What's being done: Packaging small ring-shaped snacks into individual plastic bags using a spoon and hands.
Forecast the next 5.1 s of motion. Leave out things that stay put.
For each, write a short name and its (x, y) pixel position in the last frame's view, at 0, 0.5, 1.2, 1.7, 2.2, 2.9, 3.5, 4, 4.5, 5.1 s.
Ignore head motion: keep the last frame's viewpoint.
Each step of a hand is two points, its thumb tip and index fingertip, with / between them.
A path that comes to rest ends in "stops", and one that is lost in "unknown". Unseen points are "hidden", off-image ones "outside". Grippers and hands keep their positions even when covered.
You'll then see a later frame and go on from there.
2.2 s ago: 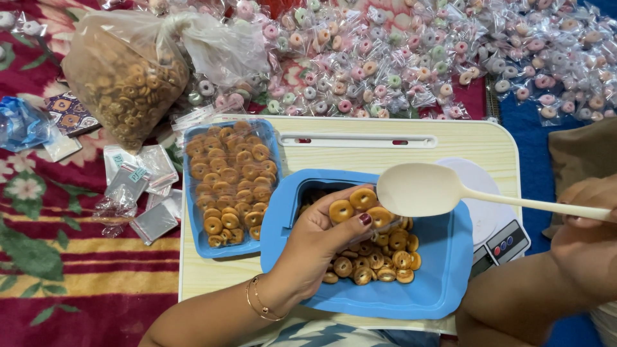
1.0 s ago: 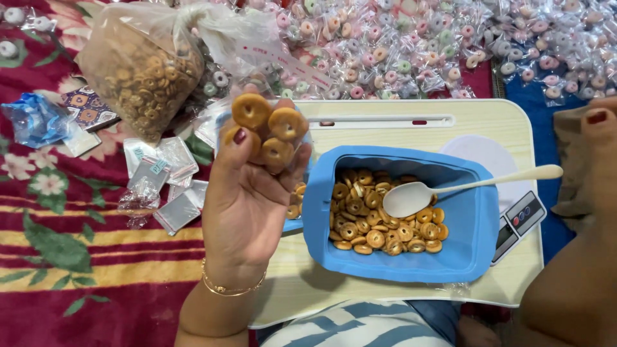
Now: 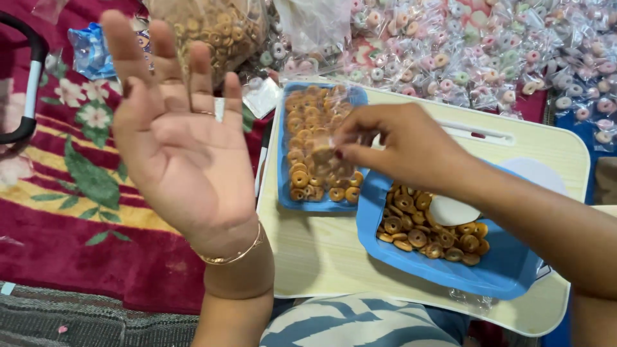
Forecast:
small clear bag of ring snacks: (330, 162) (325, 184) (306, 182) (313, 185) stops
small clear plastic bag: hidden hidden hidden hidden hidden (474, 304) (475, 297) (466, 284) (598, 266) (526, 189)
blue tub of ring snacks: (448, 227) (448, 227) (448, 227) (448, 227) (448, 227) (447, 214) (459, 212) (462, 212) (483, 218) (502, 207)
left hand: (142, 92)/(119, 28) (129, 95)/(107, 30) (143, 92)/(119, 28) (153, 90)/(129, 25) (326, 132)/(326, 73) (453, 283)/(469, 258) (471, 284)/(469, 253) (471, 283)/(471, 252) (506, 285)/(510, 254) (522, 196)/(520, 172)
right hand: (345, 149)/(340, 145) (333, 174)/(331, 175) (313, 173)/(314, 165) (404, 132)/(399, 111) outside (486, 294)/(484, 292) (474, 286)/(481, 288) (465, 292)/(469, 286) (601, 276)/(608, 268) (559, 215)/(577, 213)

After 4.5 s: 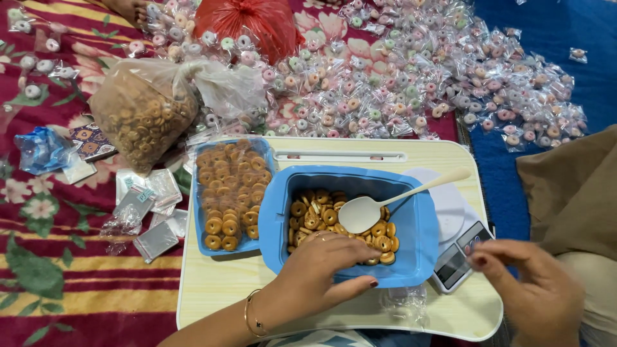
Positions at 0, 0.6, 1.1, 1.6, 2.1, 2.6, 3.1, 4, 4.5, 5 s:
white plastic spoon: (386, 202) (386, 202) (386, 202) (386, 202) (380, 204) (381, 205) (372, 205) (414, 202) (407, 193) (403, 197)
small clear plastic bag: (470, 251) (372, 195) (364, 206) (343, 176) (329, 174) (318, 167) (317, 173) (343, 235) (345, 207) (333, 204)
blue tub of ring snacks: (349, 227) (338, 212) stops
brown ring snack: hidden hidden hidden hidden hidden (329, 196) (324, 211) (354, 183) (346, 172) (343, 170)
left hand: (376, 283)/(382, 255) (362, 201)/(374, 183) (358, 213)/(364, 207) (326, 185)/(328, 187) (318, 180)/(319, 183) (311, 175)/(311, 180) (308, 175)/(310, 180) (340, 202)/(353, 197) (334, 182)/(344, 185) (321, 173)/(327, 179)
right hand: (474, 258)/(479, 250) (394, 211)/(410, 206) (391, 208)/(406, 181) (454, 170)/(474, 143) (418, 191)/(410, 184) (422, 169)/(414, 183) (411, 157)/(405, 171) (522, 161)/(509, 176) (523, 165)/(504, 181) (522, 169)/(504, 186)

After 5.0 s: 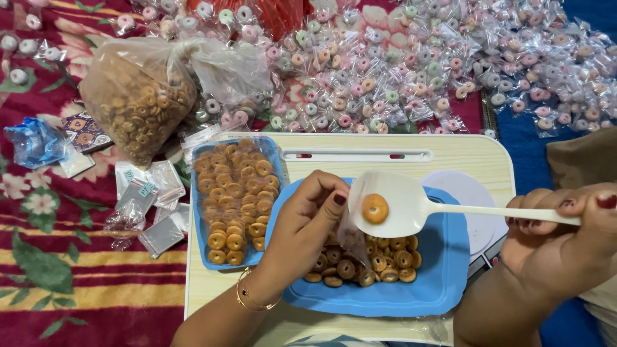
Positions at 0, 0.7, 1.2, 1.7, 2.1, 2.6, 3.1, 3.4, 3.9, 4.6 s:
white plastic spoon: (431, 207) (480, 199) (434, 189) (416, 183) (427, 179) (441, 183) (430, 196) (431, 186) (451, 197) (479, 197)
small clear plastic bag: (355, 229) (345, 213) (350, 223) (349, 221) (357, 230) (355, 217) (343, 216) (343, 200) (348, 201) (337, 189)
brown ring snack: (374, 208) (424, 199) (377, 201) (360, 197) (372, 191) (381, 194) (368, 212) (347, 195) (345, 200) (316, 194)
left hand: (341, 194)/(348, 197) (360, 220)/(344, 226) (367, 232)/(373, 217) (359, 244)/(345, 226) (347, 220)/(352, 169) (348, 222)/(342, 159) (337, 204)/(334, 165) (327, 197)/(330, 178) (332, 196)/(343, 173) (312, 176)/(330, 158)
right hand: (598, 195)/(567, 211) (596, 215)/(599, 238) (591, 193)/(570, 193) (579, 193)/(551, 188) (579, 179)/(559, 183) (578, 208)/(549, 212) (588, 214)/(549, 222) (594, 236)/(547, 234) outside/(572, 249) outside/(601, 245)

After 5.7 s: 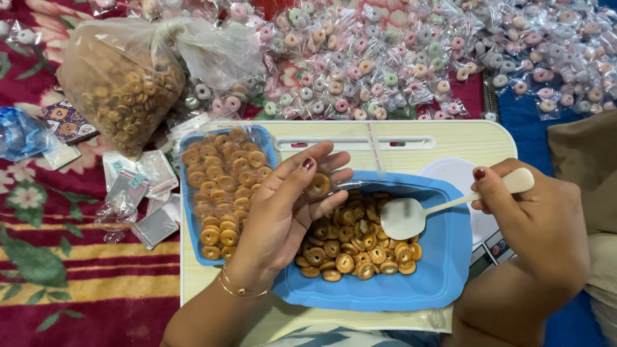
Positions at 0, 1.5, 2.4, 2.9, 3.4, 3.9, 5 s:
white plastic spoon: (431, 210) (407, 215) (415, 227) (402, 211) (417, 191) (475, 180) (461, 196)
small clear plastic bag: (337, 181) (338, 181) (334, 184) (332, 181) (323, 190) (357, 211) (357, 212)
brown ring snack: (317, 185) (319, 186) (317, 187) (314, 186) (307, 197) (347, 219) (357, 228)
brown ring snack: hidden hidden hidden (345, 232) (359, 220) (404, 180) (364, 210)
left hand: (311, 166)/(330, 147) (312, 169)/(331, 150) (310, 170)/(330, 149) (307, 168)/(325, 147) (295, 181)/(307, 156) (341, 205)/(353, 180) (357, 215)/(370, 194)
right hand: (486, 171)/(479, 185) (486, 201)/(478, 209) (474, 176)/(470, 191) (456, 158)/(451, 177) (499, 130)/(496, 138) outside outside/(609, 233)

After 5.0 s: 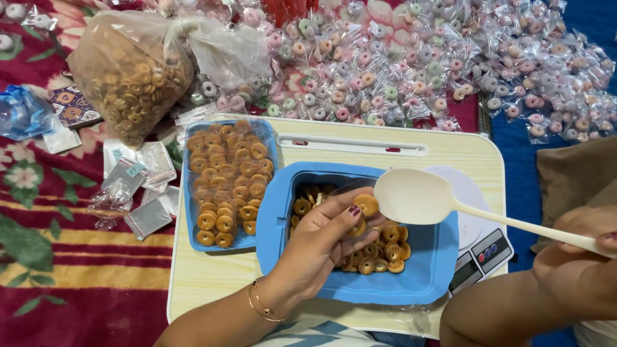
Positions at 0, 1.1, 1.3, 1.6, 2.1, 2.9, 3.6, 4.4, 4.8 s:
white plastic spoon: (457, 204) (460, 207) (453, 207) (450, 208) (468, 206) (408, 199) (391, 206) (387, 200) (392, 200)
small clear plastic bag: (357, 210) (358, 209) (356, 211) (356, 213) (337, 198) (330, 191) stops
brown ring snack: (356, 226) (354, 227) (356, 231) (357, 232) (333, 215) (321, 206) stops
brown ring snack: (365, 205) (367, 204) (360, 206) (359, 206) (313, 195) (301, 188) stops
left hand: (357, 212)/(371, 194) (356, 208)/(367, 189) (359, 212)/(373, 202) (364, 217)/(376, 198) (332, 198)/(341, 177) (317, 191)/(325, 170) stops
right hand: outside/(595, 245) (606, 217)/(600, 245) outside/(592, 237) outside/(584, 233) (603, 222)/(584, 234) (449, 212)/(444, 209) (431, 211)/(427, 210) (443, 195)/(436, 201) (455, 189)/(449, 195)

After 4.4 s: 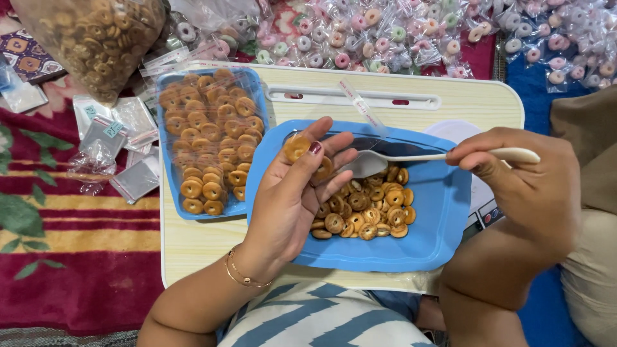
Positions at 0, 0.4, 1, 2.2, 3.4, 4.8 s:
white plastic spoon: (397, 159) (403, 159) (404, 166) (394, 164) (434, 162) (467, 160)
small clear plastic bag: (330, 149) (329, 150) (329, 149) (328, 149) (314, 148) (355, 183)
brown ring snack: (323, 169) (322, 169) (323, 169) (322, 169) (310, 164) hidden
brown ring snack: (298, 147) (298, 148) (299, 148) (297, 147) (282, 146) (337, 174)
brown ring snack: hidden hidden hidden hidden (364, 179) (374, 186)
left hand: (319, 151)/(327, 124) (319, 151)/(328, 124) (319, 151)/(329, 125) (318, 150)/(327, 124) (304, 149)/(311, 117) (356, 180)/(373, 156)
right hand: (467, 153)/(456, 160) (481, 146)/(472, 153) (469, 119)/(464, 138) (453, 119)/(451, 139) (570, 108)/(574, 114) outside

